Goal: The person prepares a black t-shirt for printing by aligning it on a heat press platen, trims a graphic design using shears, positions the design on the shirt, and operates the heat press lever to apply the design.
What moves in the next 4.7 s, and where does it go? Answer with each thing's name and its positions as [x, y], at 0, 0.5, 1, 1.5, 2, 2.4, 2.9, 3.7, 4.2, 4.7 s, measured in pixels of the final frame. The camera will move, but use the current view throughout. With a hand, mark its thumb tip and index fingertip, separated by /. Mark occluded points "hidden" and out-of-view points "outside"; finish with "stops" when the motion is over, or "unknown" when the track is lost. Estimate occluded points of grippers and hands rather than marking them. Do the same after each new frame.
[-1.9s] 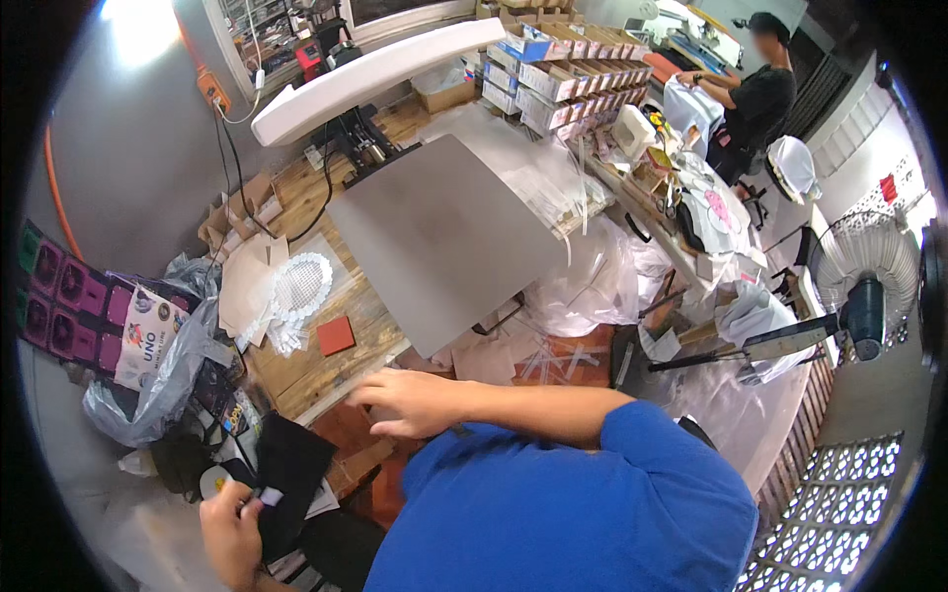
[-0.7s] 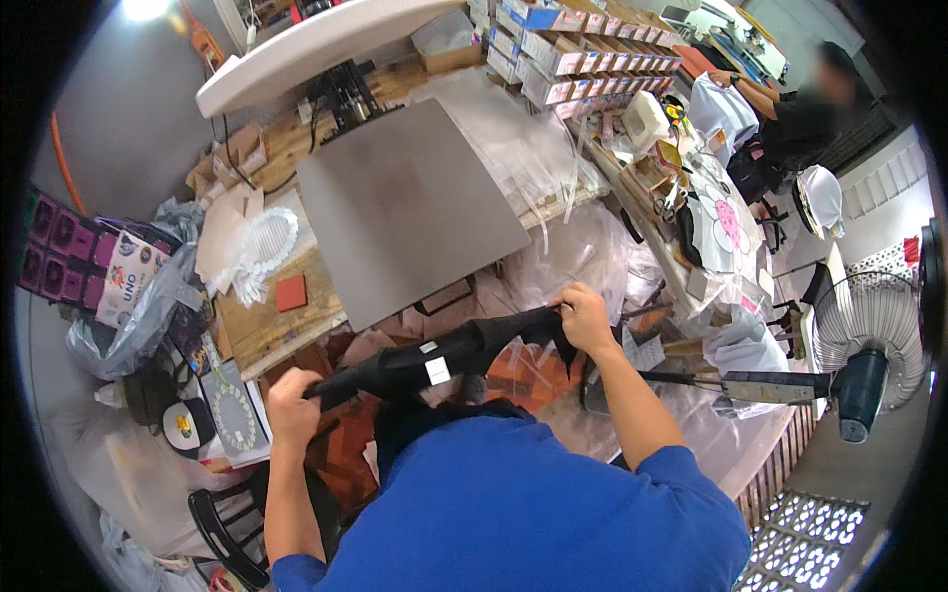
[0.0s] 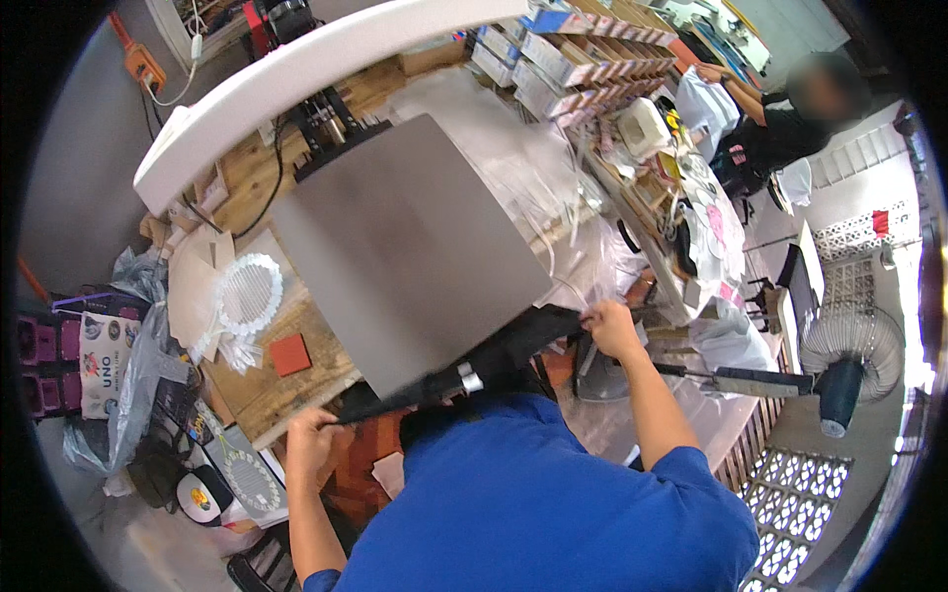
black t-shirt: [467, 373] [413, 285] [417, 285] [435, 307] stops
red square silicone pad: [289, 354] [289, 354] [289, 354] [289, 354] [289, 354] [297, 357] [367, 192] hidden hidden hidden
left hand: [331, 432]/[332, 424] [232, 307]/[228, 313] [341, 361]/[360, 364] [339, 415]/[346, 411] [325, 396]/[313, 401] [288, 353]/[267, 350] [345, 194]/[352, 179] [372, 235]/[364, 234] [368, 233]/[357, 225] [392, 272]/[369, 230]
right hand: [591, 323]/[586, 313] [528, 129]/[536, 130] [526, 244]/[512, 266] [577, 247]/[560, 252] [562, 259]/[571, 258] [417, 227]/[412, 212] [405, 228]/[402, 219] [406, 215]/[401, 211] [407, 213]/[398, 203] [418, 261]/[408, 238]

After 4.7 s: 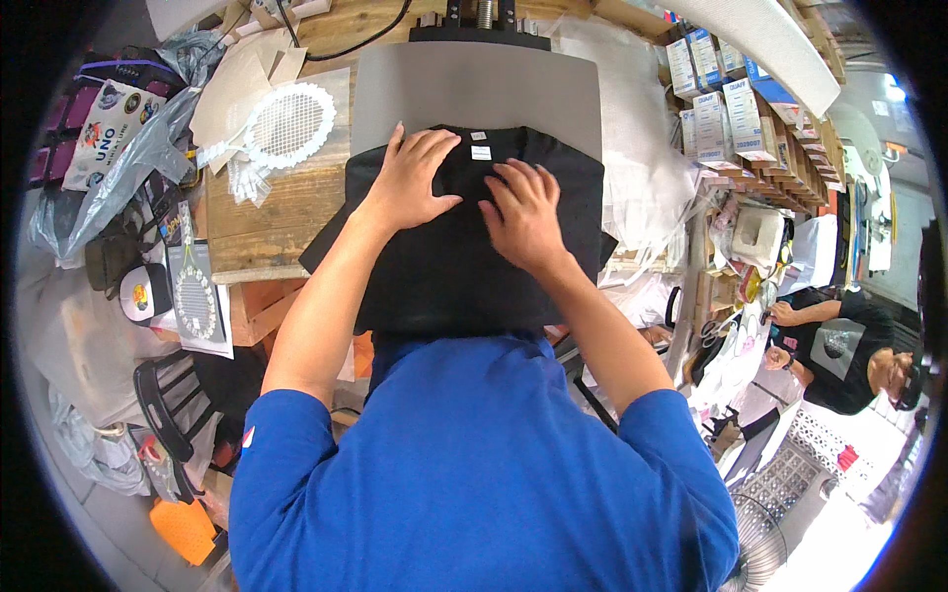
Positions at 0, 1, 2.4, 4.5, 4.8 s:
left hand: [452, 196]/[455, 139] [257, 185]/[237, 201] [223, 197]/[218, 201] [446, 142]/[444, 121] [442, 180]/[441, 171]
right hand: [486, 205]/[492, 176] [563, 271]/[573, 247] [554, 260]/[566, 234] [518, 160]/[521, 147] [513, 190]/[516, 175]

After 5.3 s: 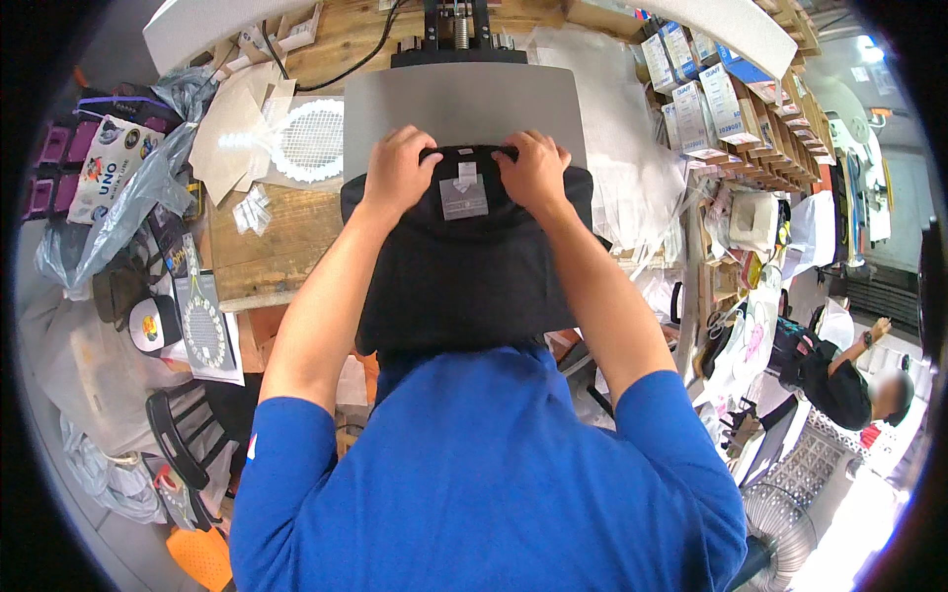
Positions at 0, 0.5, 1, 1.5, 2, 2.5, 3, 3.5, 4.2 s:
small clear neck label transfer: [464, 197] [464, 197] [465, 194] [470, 189] [469, 189] [472, 191] [459, 140] [459, 140] hidden
heat press upper platen with lever: [200, 27] [200, 27] [200, 27] [200, 27] [200, 27] [200, 27] [200, 27] outside [417, 61]
left hand: [436, 158]/[431, 150] [432, 196]/[428, 194] [435, 226]/[448, 208] [433, 223]/[452, 201] [434, 222]/[450, 200] [438, 186]/[448, 180] [381, 310]/[348, 265] [383, 260]/[361, 220] [382, 238]/[371, 215]
right hand: [499, 155]/[506, 145] [501, 221]/[505, 207] [495, 228]/[484, 200] [497, 227]/[488, 197] [501, 226]/[488, 195] [504, 208]/[498, 185] outside outside [500, 197]/[556, 168]

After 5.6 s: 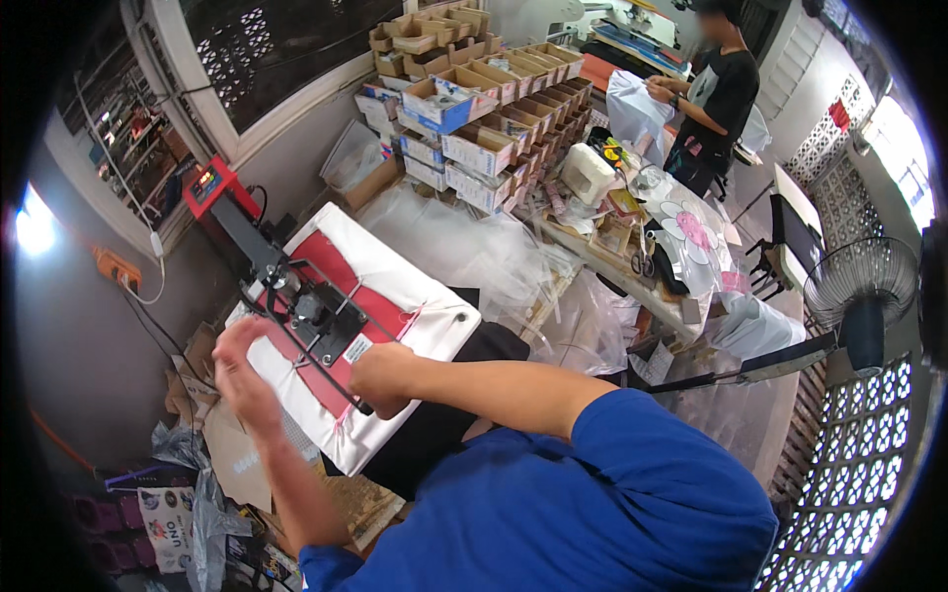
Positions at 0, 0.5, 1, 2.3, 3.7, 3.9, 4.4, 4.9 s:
left hand: [219, 348]/[251, 323] [510, 302]/[503, 285] [520, 310]/[515, 290] [500, 289]/[496, 274] [508, 287]/[505, 267] [515, 289]/[509, 269] [513, 289]/[507, 272] [520, 291]/[512, 279]
right hand: [387, 401]/[380, 397] [362, 419]/[361, 411] [362, 396]/[356, 382] [373, 412]/[351, 400] [379, 408]/[363, 394] [382, 412]/[365, 397] [384, 409]/[369, 392] [385, 407]/[370, 390]

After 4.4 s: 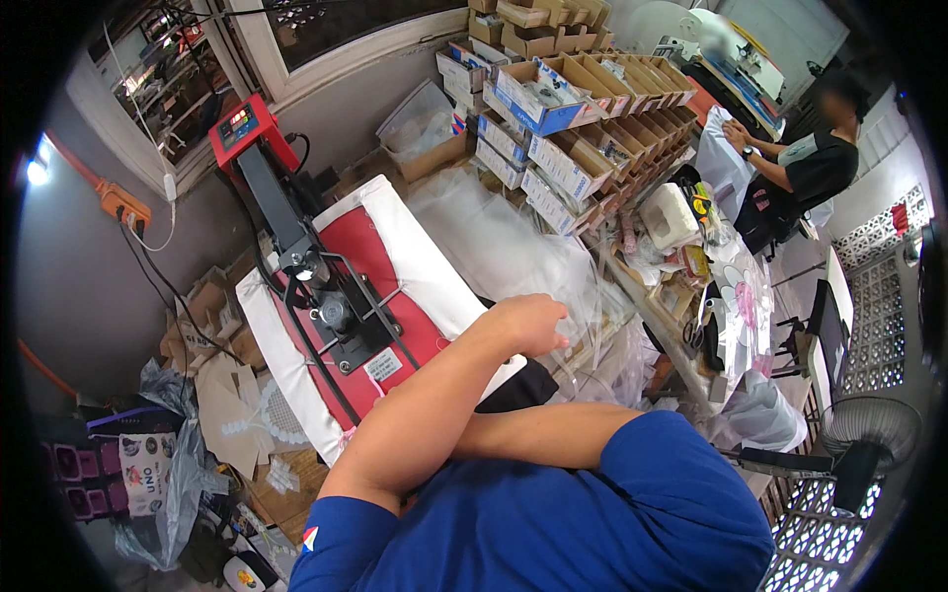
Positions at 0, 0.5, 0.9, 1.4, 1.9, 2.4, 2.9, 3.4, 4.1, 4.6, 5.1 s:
black t-shirt: [521, 389] [521, 389] [521, 389] [521, 389] [521, 389] [521, 389] [521, 389] [521, 389] [521, 389] [451, 445] [448, 431]
heat press upper platen with lever: [363, 314] [348, 322] [347, 327] [343, 331] [337, 331] [333, 326] [340, 328] [330, 429] stops
left hand: [562, 345]/[558, 318] [567, 347]/[561, 325] [568, 343]/[562, 318] [566, 340]/[552, 327] [567, 337]/[554, 322] [565, 336]/[556, 317] [631, 317]/[621, 292] [249, 441]/[251, 430] [373, 412]/[361, 399] [322, 395]/[300, 384] [334, 441]/[334, 434]
right hand: [395, 444]/[381, 422] [396, 442]/[382, 420] [398, 439]/[381, 412] [399, 444]/[391, 422] [400, 447]/[390, 424] [404, 451]/[392, 428] [410, 450]/[399, 421] [606, 285]/[606, 275] [511, 443]/[504, 409] [499, 330]/[502, 305] [495, 310]/[505, 311]

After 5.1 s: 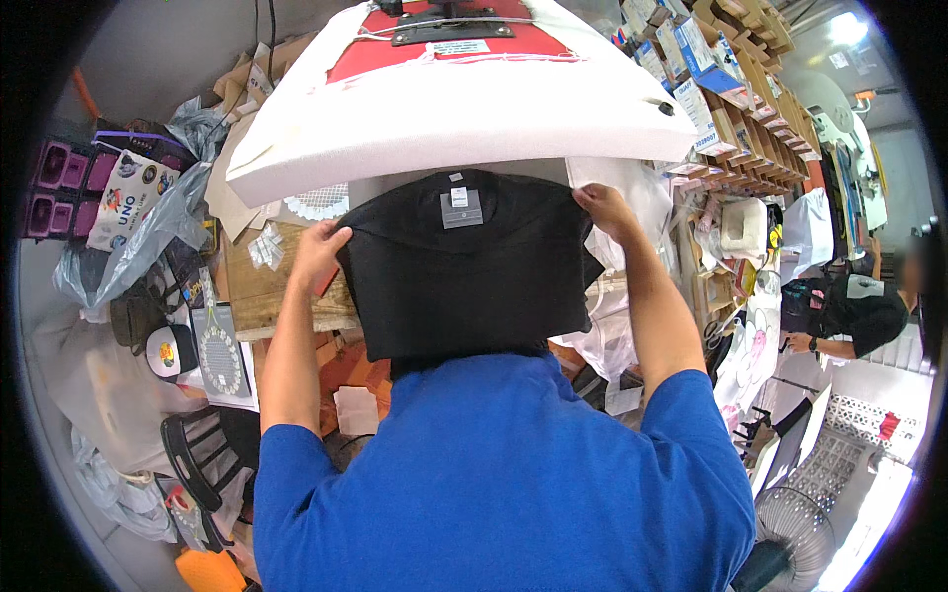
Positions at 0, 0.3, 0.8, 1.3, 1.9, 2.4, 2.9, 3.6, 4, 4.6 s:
black t-shirt: [468, 274] [461, 279] [480, 242] [463, 199] [465, 252] [463, 229] [453, 254] [463, 248] [462, 228] [450, 249]
small clear neck label transfer: [462, 209] [469, 229] [501, 140] [467, 125] [454, 104] [447, 94] hidden hidden hidden hidden
left hand: [346, 231]/[347, 226] [282, 261]/[281, 255] [105, 226]/[103, 205] [235, 167]/[234, 160] [315, 141]/[305, 141] [331, 355]/[337, 354] [333, 362]/[340, 362] [347, 361]/[352, 360] [336, 224]/[367, 235] [289, 201]/[286, 201]
right hand: [573, 190]/[577, 200] [634, 219]/[636, 223] [822, 176]/[817, 159] [692, 126]/[697, 129] [559, 110]/[564, 120] [619, 311]/[617, 313] [623, 315]/[616, 319] [592, 318]/[586, 321] [582, 204]/[554, 215] [591, 153]/[580, 152]

